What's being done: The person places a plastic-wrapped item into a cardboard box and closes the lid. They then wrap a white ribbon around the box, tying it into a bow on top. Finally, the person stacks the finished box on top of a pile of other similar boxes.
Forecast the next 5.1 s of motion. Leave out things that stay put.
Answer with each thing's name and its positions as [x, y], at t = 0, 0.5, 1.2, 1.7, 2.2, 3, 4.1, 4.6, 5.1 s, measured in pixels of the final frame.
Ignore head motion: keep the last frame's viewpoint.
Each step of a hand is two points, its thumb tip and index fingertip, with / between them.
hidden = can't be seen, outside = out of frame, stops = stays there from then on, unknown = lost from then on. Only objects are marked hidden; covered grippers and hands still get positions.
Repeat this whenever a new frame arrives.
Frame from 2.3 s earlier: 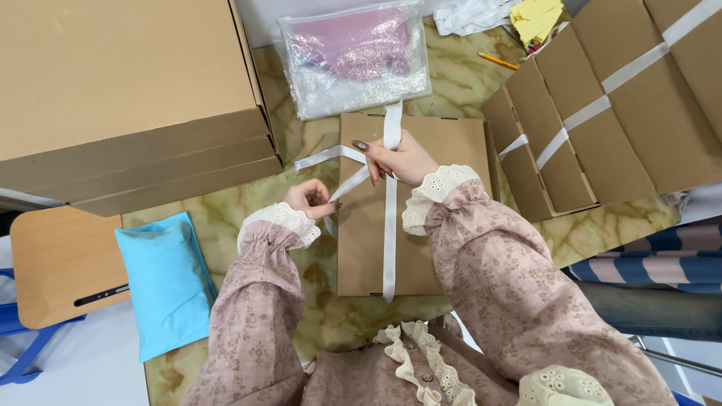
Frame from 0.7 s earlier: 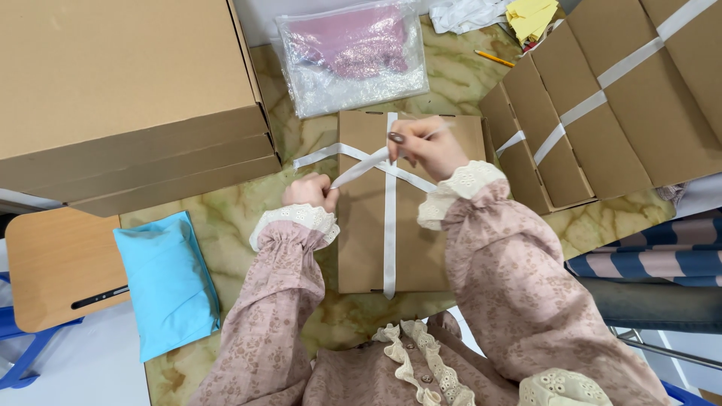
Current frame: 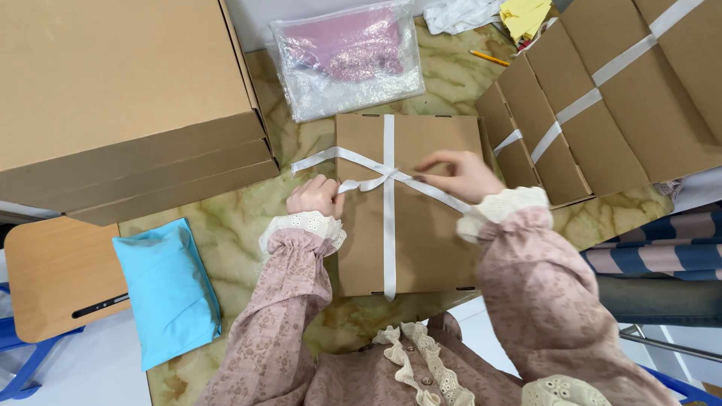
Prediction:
white ribbon: [388, 174] [385, 190] [383, 192] [382, 178] [387, 181] [384, 185] [384, 190] [386, 197] [384, 197]
left hand: [340, 190]/[331, 200] [343, 197]/[335, 200] [344, 195]/[335, 200] [350, 187]/[349, 169] [367, 193]/[364, 201] [369, 201]/[370, 214] [361, 217]/[360, 224] [366, 224]/[363, 226] [372, 226]/[372, 228]
right hand: [423, 182]/[417, 171] [359, 187]/[346, 176] [385, 200]/[381, 192] [391, 177]/[378, 176] [401, 177]/[390, 169] [393, 186]/[384, 181] [390, 212]/[391, 201] [381, 236]/[391, 230] [392, 228]/[387, 224]

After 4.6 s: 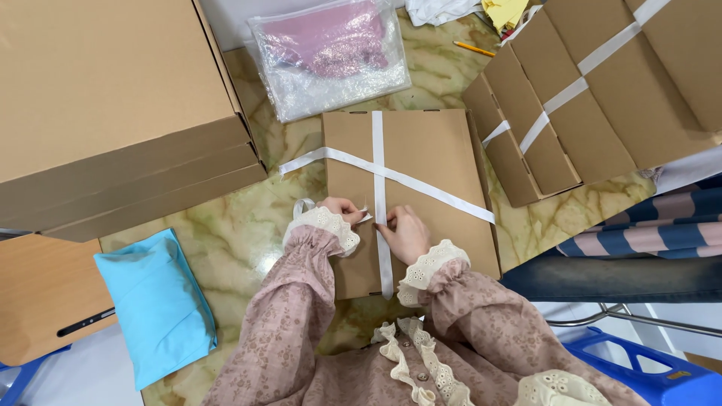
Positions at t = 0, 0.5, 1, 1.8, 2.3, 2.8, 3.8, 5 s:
left hand: [362, 218]/[359, 220] [368, 219]/[368, 221] [382, 223]/[386, 222] [386, 225]/[383, 206] [383, 223]/[385, 206] [377, 212]/[375, 210] [370, 230]/[324, 192] [338, 162]/[325, 180]
right hand: [378, 228]/[388, 222] [388, 220]/[383, 217] [395, 219]/[392, 203] [394, 217]/[393, 221] [397, 214]/[397, 219] [413, 210]/[411, 215] [503, 207]/[500, 215] [529, 206]/[522, 213]

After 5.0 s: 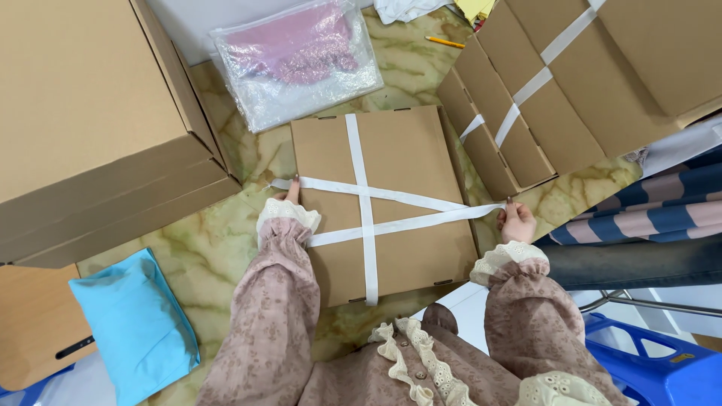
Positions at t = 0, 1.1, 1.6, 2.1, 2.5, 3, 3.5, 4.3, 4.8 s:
white ribbon: [365, 204] [362, 200] [363, 191] [383, 225] [388, 222] [372, 197] [368, 195] [367, 193] [353, 196]
left hand: [305, 173]/[297, 191] [331, 159]/[322, 157] [361, 165]/[357, 162] [370, 204]/[349, 210] [371, 207]/[365, 210] [366, 194]/[368, 200] [361, 193]/[362, 205] [360, 168]/[361, 177] [313, 176]/[312, 178]
right hand: [509, 201]/[503, 208] [461, 174]/[474, 162] [367, 170]/[364, 174] [447, 145]/[445, 145] [414, 176]/[410, 174] [383, 189]/[378, 187] [378, 177]/[373, 182] [364, 180]/[362, 184] [376, 178]/[371, 174]

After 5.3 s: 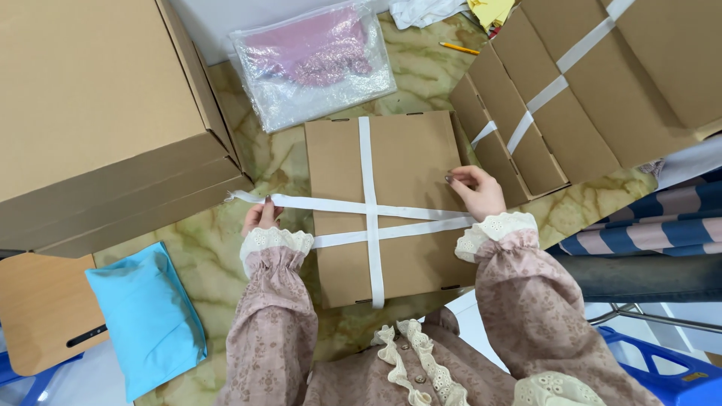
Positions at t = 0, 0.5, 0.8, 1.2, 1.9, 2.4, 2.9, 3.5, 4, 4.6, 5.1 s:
white ribbon: [371, 211] [369, 217] [368, 219] [366, 221] [364, 222] [364, 223] [363, 223] [364, 221] [365, 204] [368, 189] [364, 183]
left hand: [272, 199]/[272, 205] [282, 217]/[282, 222] [284, 225]/[287, 230] [278, 223]/[281, 228] [267, 206]/[266, 214] [293, 216]/[266, 212] [328, 220]/[307, 195] [320, 215]/[307, 222] [313, 200]/[305, 211] [313, 186]/[309, 197] [309, 177]/[308, 193]
right hand: [447, 182]/[451, 172] [475, 213]/[482, 203] [480, 222]/[489, 224] [486, 229]/[489, 235] [489, 226]/[492, 232] [493, 231]/[494, 227] [484, 231]/[483, 222] [483, 215]/[482, 212] [474, 178]/[475, 175] [468, 150]/[470, 146] [460, 138]/[462, 135]

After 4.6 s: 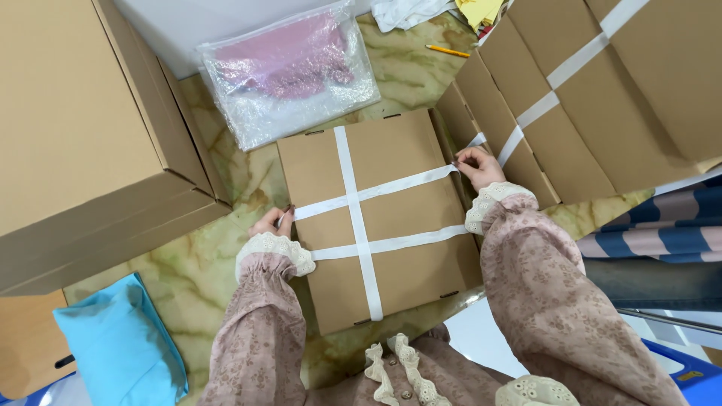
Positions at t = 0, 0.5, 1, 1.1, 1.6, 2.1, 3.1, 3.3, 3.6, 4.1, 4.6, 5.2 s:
flat brown cardboard box: [377, 214] [377, 214] [377, 214] [372, 213] [364, 223] [359, 220] [353, 250] [350, 253] stops
white ribbon: [354, 205] [351, 199] [350, 200] [351, 200] [339, 208] [335, 214] stops
left hand: [291, 214]/[288, 226] [287, 205]/[287, 222] [276, 208]/[278, 224] [276, 209]/[278, 225] [266, 228]/[250, 230] [252, 321]/[245, 333] [256, 266]/[220, 266] [268, 280]/[229, 279] [325, 306]/[308, 322] [331, 316]/[330, 320] [334, 299]/[317, 307] [336, 311]/[333, 317]
right hand: [457, 165]/[458, 161] [449, 152]/[450, 149] [437, 157]/[447, 144] [433, 161]/[445, 148] [428, 184]/[443, 173] [417, 140]/[424, 122] [466, 283]/[484, 292] [465, 288]/[478, 292] [436, 231]/[443, 226] [336, 172]/[349, 171] [325, 175]/[328, 167] [327, 154]/[333, 149]

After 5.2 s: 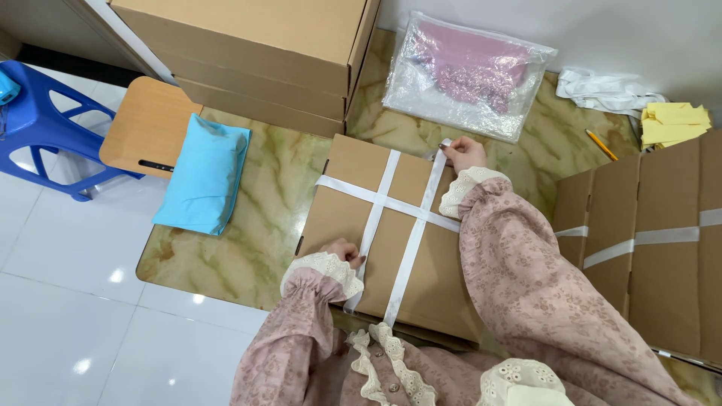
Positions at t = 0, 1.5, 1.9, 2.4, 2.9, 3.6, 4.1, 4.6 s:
white ribbon: [400, 208] [400, 206] [401, 207] [377, 182] [392, 208] [381, 210] stops
left hand: [361, 260]/[355, 263] [376, 248]/[369, 258] [400, 222]/[395, 228] [412, 217]/[409, 215] [391, 208]/[393, 214] [382, 210]/[385, 211] [347, 223]/[348, 199] [372, 210]/[376, 211]
right hand: [441, 147]/[448, 147] [435, 131]/[441, 131] [406, 165]/[409, 162] [378, 208]/[380, 207] [419, 220]/[396, 192] [397, 222]/[397, 225] [402, 232]/[411, 236] [389, 249]/[396, 254]

